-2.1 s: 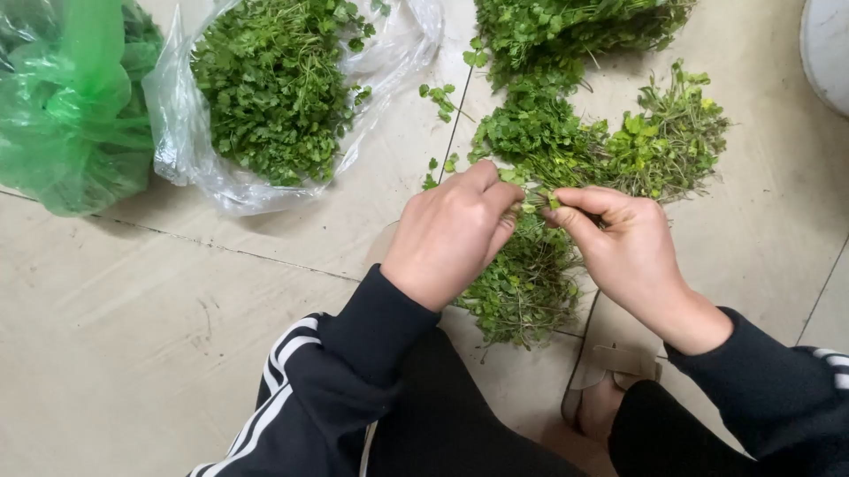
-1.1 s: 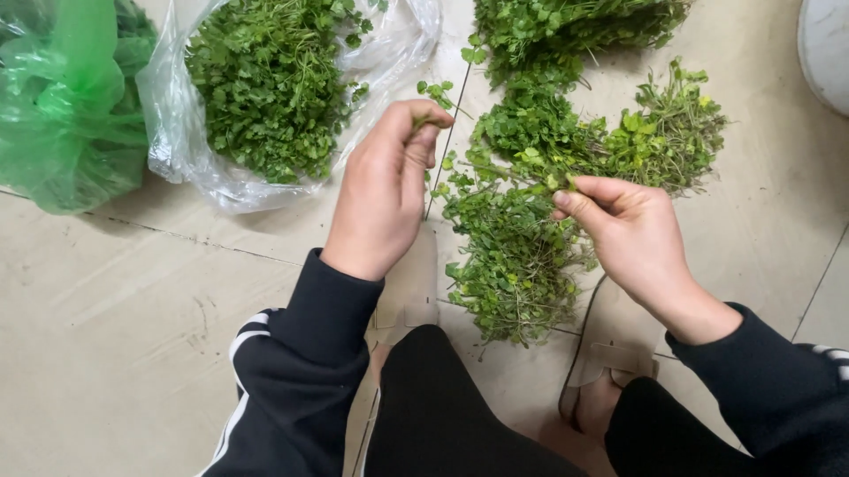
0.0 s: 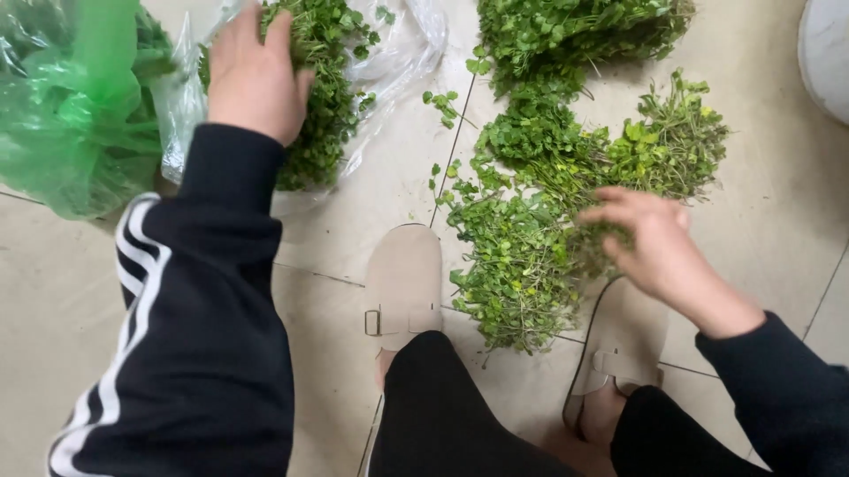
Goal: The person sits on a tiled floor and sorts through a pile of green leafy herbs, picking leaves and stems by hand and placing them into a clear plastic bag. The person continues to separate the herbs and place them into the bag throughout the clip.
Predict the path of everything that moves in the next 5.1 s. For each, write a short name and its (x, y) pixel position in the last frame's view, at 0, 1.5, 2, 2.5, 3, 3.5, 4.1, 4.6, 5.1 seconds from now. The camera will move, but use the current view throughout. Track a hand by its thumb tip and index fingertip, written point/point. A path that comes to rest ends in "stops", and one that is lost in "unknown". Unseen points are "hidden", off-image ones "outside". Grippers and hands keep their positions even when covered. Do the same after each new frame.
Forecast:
bunch of long-stemmed green herbs: (547, 156) (547, 165) (542, 173) (547, 161) (558, 145) (544, 157) (548, 167) (545, 170) (545, 195)
bunch of picked green herb sprigs: hidden hidden hidden hidden hidden hidden hidden (482, 168) (460, 161)
left hand: (312, 74)/(284, 13) (531, 195)/(532, 184) (552, 211)/(544, 198) (526, 203)/(552, 185) (540, 193)/(555, 188) (561, 209)/(559, 200) (552, 209)/(559, 199) (490, 177)/(502, 168) (522, 191)/(535, 183)
right hand: (606, 240)/(576, 222) (565, 198)/(568, 192) (559, 206)/(555, 206) (591, 196)/(584, 193) (606, 188)/(599, 192) (589, 197)/(583, 209) (580, 198)/(570, 213) (584, 201)/(576, 212) (566, 212)/(562, 215)

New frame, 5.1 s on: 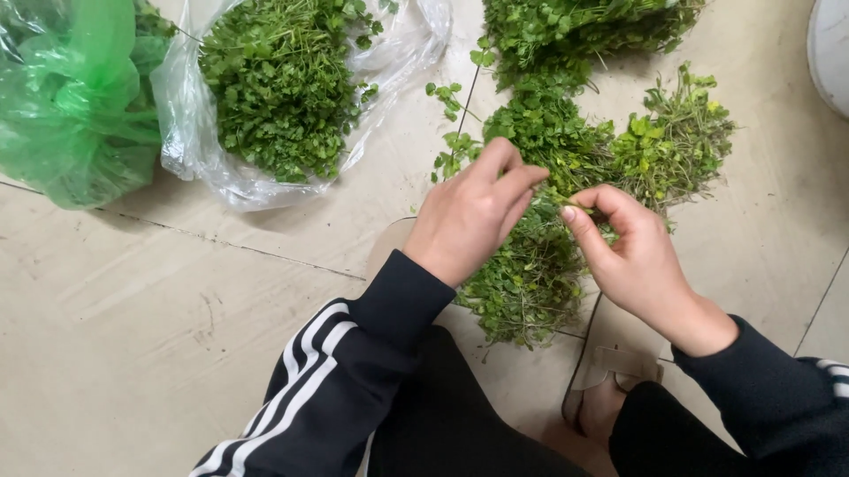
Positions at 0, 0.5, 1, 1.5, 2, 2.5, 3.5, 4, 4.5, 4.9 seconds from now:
bunch of long-stemmed green herbs: (547, 192) (543, 203) (530, 196) (529, 202) (534, 218) (539, 225) hidden hidden hidden hidden
bunch of picked green herb sprigs: (460, 156) (467, 166) (457, 168) (437, 207) (500, 211) (496, 223) (451, 214) (461, 222) (485, 201) (492, 197)
left hand: (523, 188)/(537, 179) (527, 199)/(529, 194) (478, 152)/(487, 144) (429, 129)/(450, 115) (513, 219)/(510, 211) (520, 229)/(528, 217) (461, 150)/(480, 150) (463, 146)/(494, 161) (486, 173)/(506, 182) (543, 217)/(556, 224)
right hand: (567, 209)/(563, 212) (559, 217)/(558, 218) (573, 205)/(568, 210) (569, 206)/(563, 207) (556, 213)/(557, 211) (559, 216)/(549, 216) (537, 306)/(542, 256) (574, 204)/(585, 190) (586, 192)/(581, 191) (603, 181)/(595, 189)

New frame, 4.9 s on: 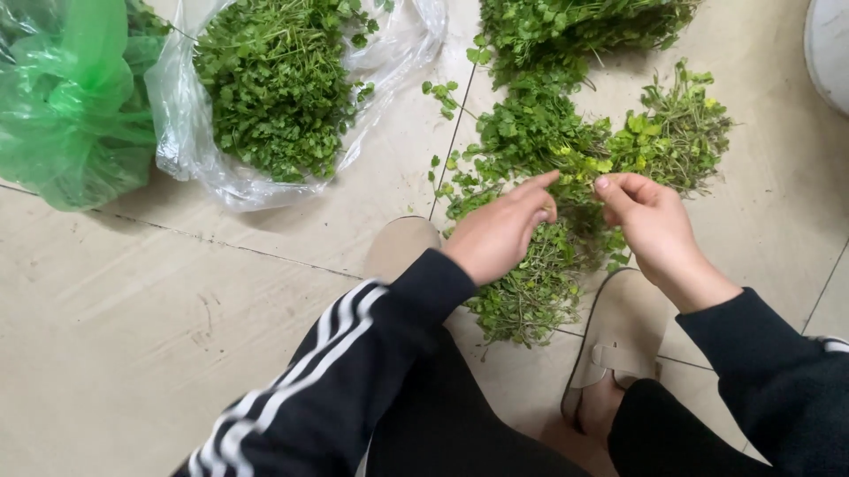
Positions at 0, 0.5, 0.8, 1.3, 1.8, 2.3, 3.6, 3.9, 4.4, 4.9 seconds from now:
bunch of picked green herb sprigs: (488, 196) (496, 190) (501, 187) (440, 193) (434, 201) (435, 204) (478, 198) (429, 158) (482, 167) (462, 147)
herb bunch with yellow leaves: (573, 162) (640, 135) (622, 150) (568, 165) (552, 183) (543, 205) (535, 195) (534, 183) (541, 188) (543, 192)
left hand: (540, 216)/(553, 223) (543, 178)/(551, 159) (536, 182)/(530, 174) (537, 204)/(541, 186) (511, 216)/(509, 232) (521, 215)/(530, 229) (501, 196)/(505, 191) (449, 144)/(460, 135) (489, 177)/(512, 165) (488, 168)/(500, 147)
right hand: (600, 179)/(592, 187) (670, 157)/(671, 166) (647, 174)/(662, 188) (609, 190)/(611, 200) (582, 210)/(583, 222) (572, 239)/(575, 242) (566, 219)/(564, 209) (576, 213)/(572, 210) (573, 214)/(569, 205) (572, 218)/(566, 208)

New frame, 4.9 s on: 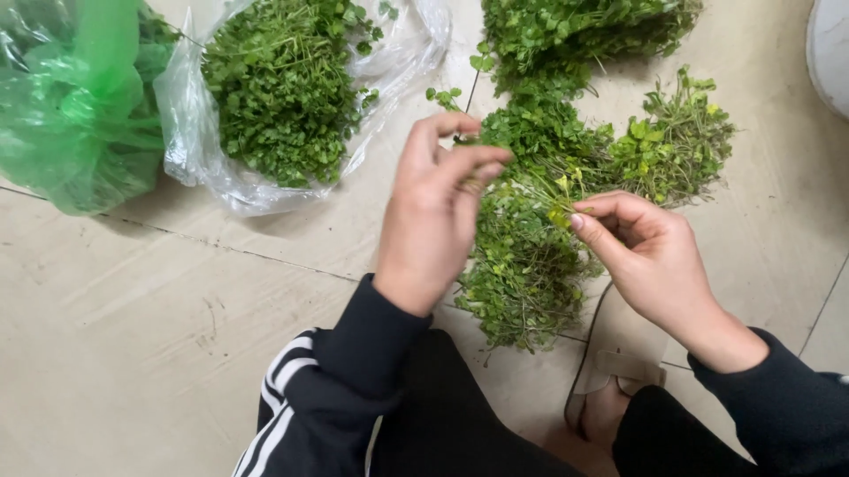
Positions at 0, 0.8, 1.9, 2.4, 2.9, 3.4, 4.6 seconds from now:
bunch of picked green herb sprigs: (467, 152) (461, 163) (399, 143) (285, 62) (264, 62) (264, 62) hidden
herb bunch with yellow leaves: (547, 197) (554, 210) (538, 241) hidden hidden hidden hidden
small bunch of green herbs: hidden hidden hidden (546, 161) (528, 165) (545, 171) (553, 199)
left hand: (492, 173)/(505, 152) (514, 198)/(533, 177) (425, 112)/(435, 108) (324, 73)/(296, 4) (475, 189)/(469, 139) (519, 218)/(529, 205) (535, 194)/(533, 178)
right hand: (575, 223)/(570, 213) (577, 228)/(569, 217) (571, 251)/(557, 243) (567, 252)/(558, 241) (553, 205)/(560, 199) (583, 225)/(568, 229) (576, 220)/(576, 211)

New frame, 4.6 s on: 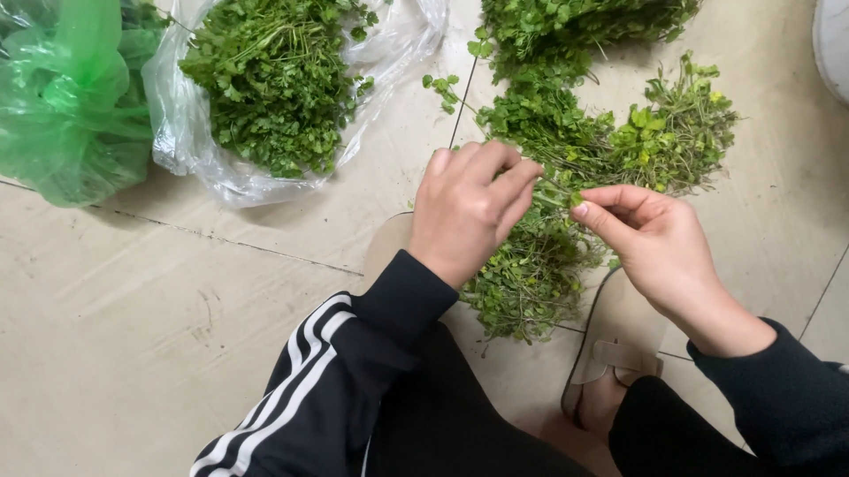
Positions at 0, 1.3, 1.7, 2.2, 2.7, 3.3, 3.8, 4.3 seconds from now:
small bunch of green herbs: (552, 189) (550, 197) (551, 194) (553, 194) (553, 207) (551, 210) (553, 205) hidden
bunch of picked green herb sprigs: hidden (499, 198) (484, 189) (492, 200) (500, 210) (494, 207) (488, 178) (426, 162)
left hand: (534, 184)/(532, 168) (522, 201)/(524, 198) (508, 163)/(512, 161) (515, 171)/(524, 160) (532, 213)/(543, 201) (535, 218)/(543, 207) (540, 208)/(550, 205) (402, 108)/(413, 121)
right hand: (575, 211)/(576, 201) (574, 221)/(568, 215) (573, 214)/(571, 209) (580, 213)/(570, 215) (577, 222)/(569, 225) (576, 222)/(567, 225) (575, 218)/(570, 225) (560, 226)/(563, 235)

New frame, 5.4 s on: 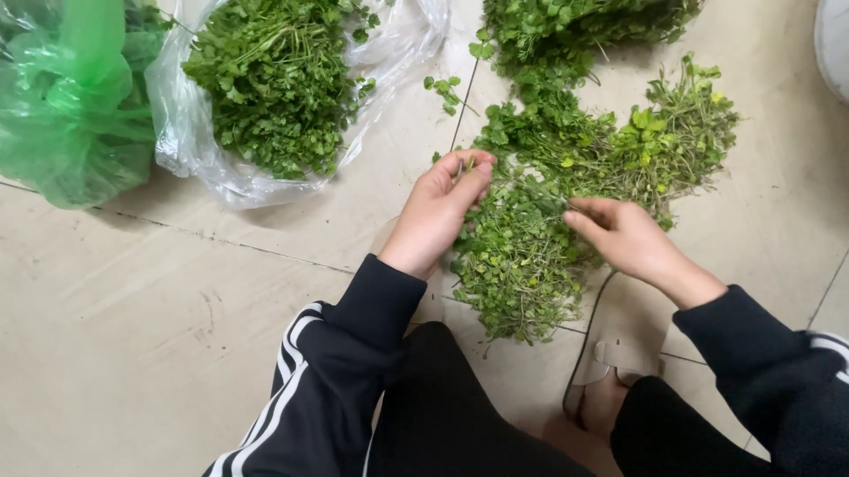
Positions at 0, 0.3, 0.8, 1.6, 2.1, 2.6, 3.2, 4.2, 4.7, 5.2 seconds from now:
bunch of picked green herb sprigs: (467, 188) (460, 185) (466, 194) (451, 186) (438, 176) (433, 173) (426, 168) (441, 227) (457, 239) (479, 235)
thin long herb sprigs: (547, 170) (531, 154) (538, 164) (527, 161) (533, 159) (550, 199) hidden hidden hidden hidden
left hand: (484, 167)/(493, 162) (478, 162)/(487, 158) (496, 179)/(506, 162) (525, 206)/(524, 194) (464, 161)/(472, 149) (498, 187)/(510, 170) (421, 120)/(447, 101) (445, 184)/(451, 195) (468, 201)/(470, 204) (498, 201)/(470, 203)
right hand: (566, 219)/(565, 208) (591, 191)/(577, 194) (601, 199)/(586, 217) (599, 204)/(583, 222) (604, 203)/(608, 237) (597, 216)/(583, 238) (569, 270)/(583, 259) (514, 200)/(518, 196) (505, 201)/(502, 198) (511, 246)/(505, 186)

